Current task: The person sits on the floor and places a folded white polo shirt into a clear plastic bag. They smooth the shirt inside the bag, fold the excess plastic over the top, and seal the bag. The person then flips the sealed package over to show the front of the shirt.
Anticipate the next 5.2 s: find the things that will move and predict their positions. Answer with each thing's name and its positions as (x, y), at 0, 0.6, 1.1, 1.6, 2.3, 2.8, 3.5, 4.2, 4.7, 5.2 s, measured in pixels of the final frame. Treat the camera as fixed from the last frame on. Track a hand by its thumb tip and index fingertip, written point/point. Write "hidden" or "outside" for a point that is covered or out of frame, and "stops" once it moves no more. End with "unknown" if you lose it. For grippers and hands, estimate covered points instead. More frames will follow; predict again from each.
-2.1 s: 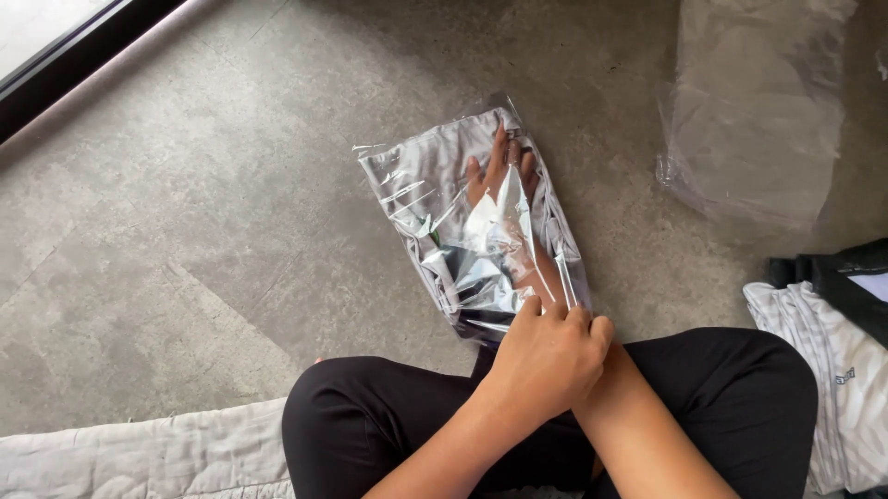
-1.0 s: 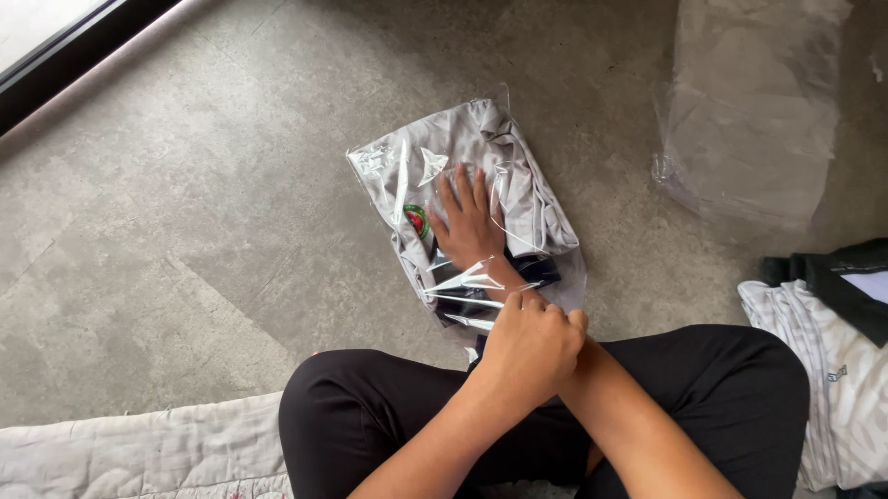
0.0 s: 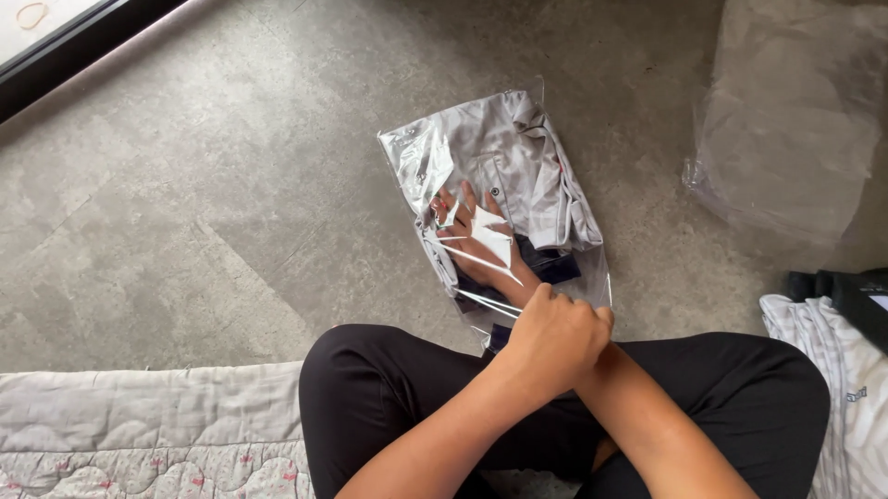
folded white polo shirt with black collar: (493, 197) (494, 198) (496, 198) (495, 202) (496, 207) stops
clear plastic bag: (498, 212) (498, 210) (501, 211) (500, 213) (503, 220) stops
left hand: (580, 329)/(583, 328) (578, 329)/(581, 329) (583, 330)/(583, 329) (582, 329)/(585, 321) (586, 340)/(592, 329) (593, 340)/(597, 336) (599, 344)/(600, 339) (596, 344)/(600, 337) stops
right hand: (476, 203)/(456, 183) (432, 232)/(424, 207) (461, 213)/(477, 175) (465, 237)/(481, 202) (472, 283)/(471, 241) (503, 270)/(524, 248) (543, 250)/(571, 225) (523, 273)/(536, 263) (504, 272)/(531, 233) (501, 273)/(518, 232)

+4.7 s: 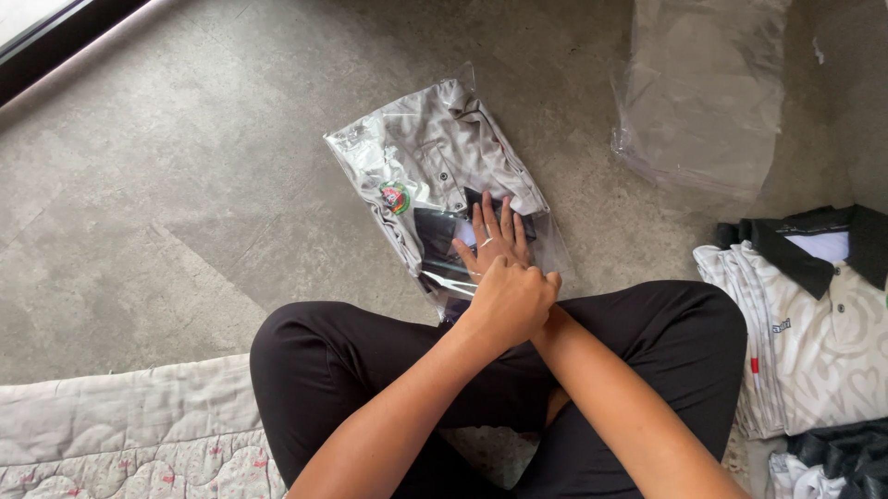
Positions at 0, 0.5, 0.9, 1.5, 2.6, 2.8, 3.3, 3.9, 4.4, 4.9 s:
folded white polo shirt with black collar: (440, 186) (442, 186) (439, 188) (443, 178) stops
clear plastic bag: (447, 197) (449, 196) (446, 198) (450, 188) stops
left hand: (534, 297)/(539, 290) (533, 295)/(538, 286) (538, 293)/(540, 283) (560, 277)/(553, 277) (556, 275)/(546, 273) (560, 280)/(548, 275) (558, 290)/(554, 282) (553, 295)/(550, 285) stops
right hand: (454, 244)/(476, 206) (451, 246)/(465, 207) (451, 234)/(458, 196) (441, 158)/(450, 122) (454, 144)/(467, 126) (474, 161)/(474, 143) (442, 211)/(467, 179) (459, 195)/(479, 165) (436, 232)/(446, 208) (445, 224)/(461, 208)

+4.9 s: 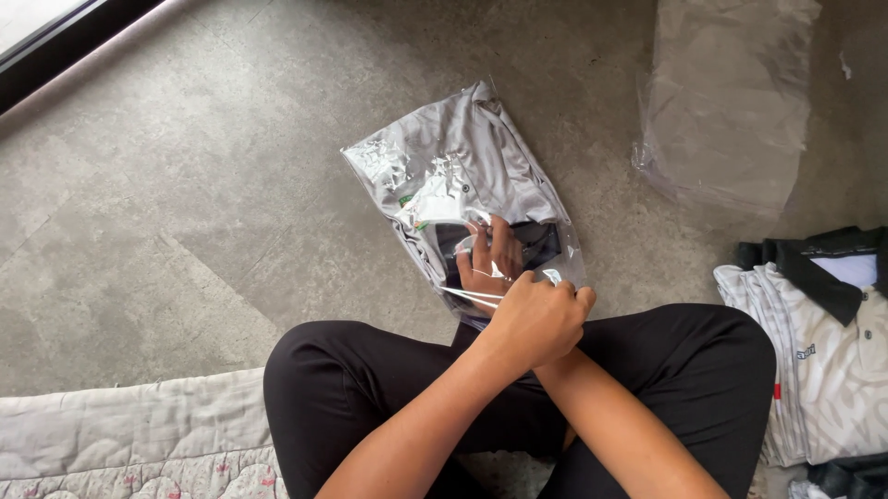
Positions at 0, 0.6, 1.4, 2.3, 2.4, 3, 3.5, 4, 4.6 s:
folded white polo shirt with black collar: (459, 190) (458, 192) (464, 194) (477, 190) (478, 188) (472, 186) (473, 190) (473, 188) (457, 186)
left hand: (570, 319)/(571, 310) (563, 323)/(564, 310) (480, 246)/(459, 232) (491, 219)/(451, 188) (487, 202)/(447, 186) (472, 196)/(431, 169) (466, 192)/(431, 169) (527, 203)/(513, 193) (496, 180)/(479, 175)
right hand: (460, 243)/(477, 227) (459, 248)/(481, 229) (541, 354)/(529, 326) (520, 222)/(530, 201) (521, 210)/(532, 198) (492, 198)/(507, 161) (525, 182)/(526, 160) (543, 203)/(547, 192) (536, 192)/(511, 207)

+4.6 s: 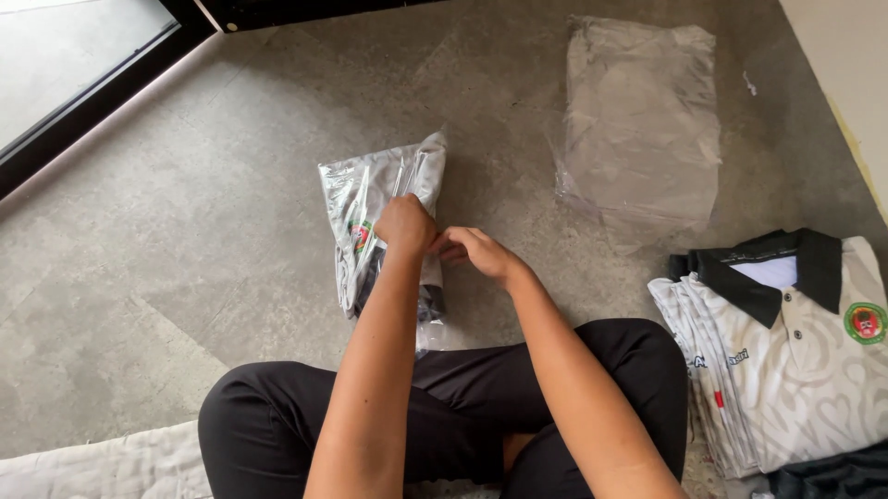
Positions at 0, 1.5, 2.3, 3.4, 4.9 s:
folded white polo shirt with black collar: (386, 229) (386, 236) (423, 220) (427, 226) (430, 218)
clear plastic bag: (388, 240) (388, 254) (426, 238) (429, 244) (431, 234)
left hand: (428, 219)/(414, 216) (316, 244)/(305, 246) (410, 239)/(385, 212) (416, 234)/(389, 203) (404, 179)/(379, 152)
right hand: (448, 229)/(431, 244) (453, 228)/(465, 227) (433, 232)/(444, 199) (428, 235)/(443, 200) (448, 171)/(444, 151)

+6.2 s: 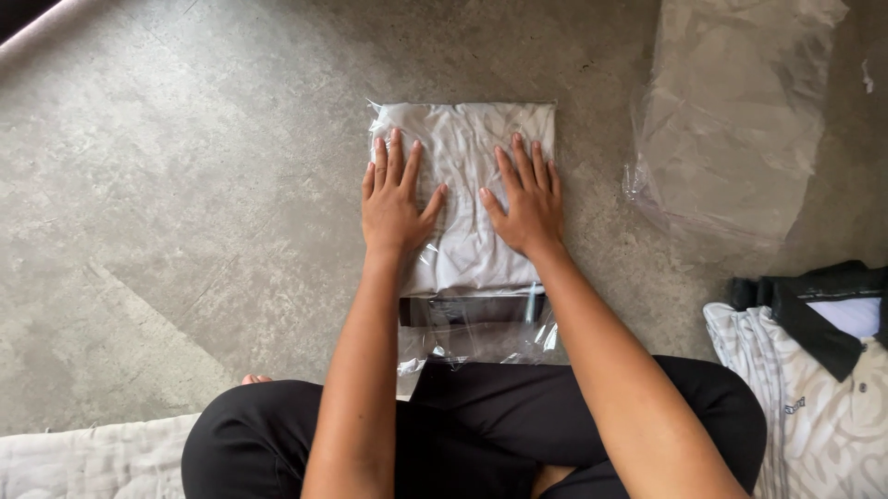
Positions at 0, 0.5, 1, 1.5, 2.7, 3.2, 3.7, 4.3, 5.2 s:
folded white polo shirt with black collar: (466, 212) (470, 212) (468, 219) (466, 224) (462, 191) stops
clear plastic bag: (466, 233) (471, 232) (468, 240) (468, 246) (464, 216) (466, 221) (461, 221) (461, 224) (462, 209)
left hand: (446, 188)/(418, 143) (432, 184)/(403, 137) (435, 240)/(417, 184) (432, 332)/(417, 279) (440, 274)/(399, 260) (464, 303)/(437, 246) (441, 283)/(425, 252) (448, 344)/(457, 305) (453, 320)/(447, 300)
right hand: (482, 194)/(499, 150) (493, 196)/(507, 150) (526, 204)/(521, 168) (530, 319)/(549, 268) (541, 292)/(562, 252) (500, 303)/(507, 255) (505, 285)/(509, 257) (505, 329)/(510, 309) (535, 307)/(521, 296)

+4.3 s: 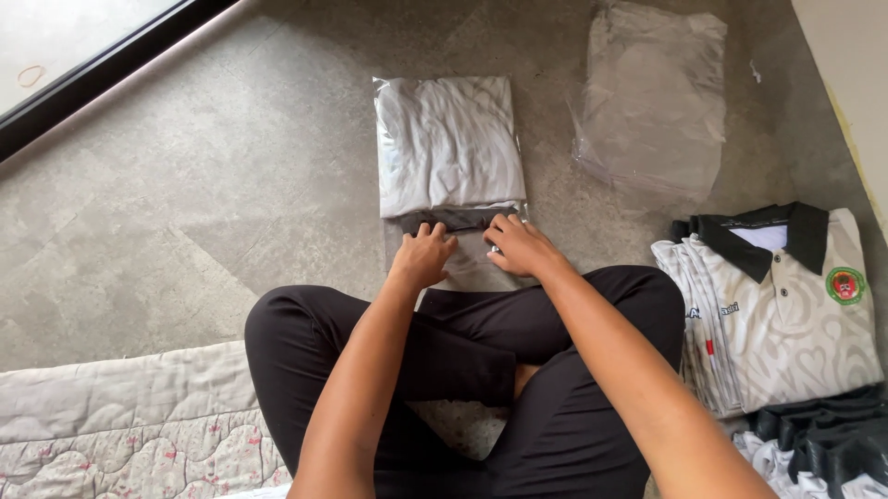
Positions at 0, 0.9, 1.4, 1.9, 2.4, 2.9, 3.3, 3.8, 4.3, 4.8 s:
clear plastic bag: (450, 176) (450, 164) (448, 161) stops
left hand: (444, 276)/(450, 245) (447, 249)/(441, 235) (397, 253)/(398, 242) (383, 242)/(388, 236) (383, 218)/(384, 221) (381, 215)/(383, 218) stops
right hand: (488, 257)/(492, 244) (512, 242)/(502, 238) (513, 231)/(506, 235) (516, 232)/(508, 237) (517, 234)/(520, 224) (527, 223)/(526, 220) (534, 214)/(530, 210) (528, 252)/(531, 231) (530, 215)/(528, 210) (531, 212)/(525, 206)

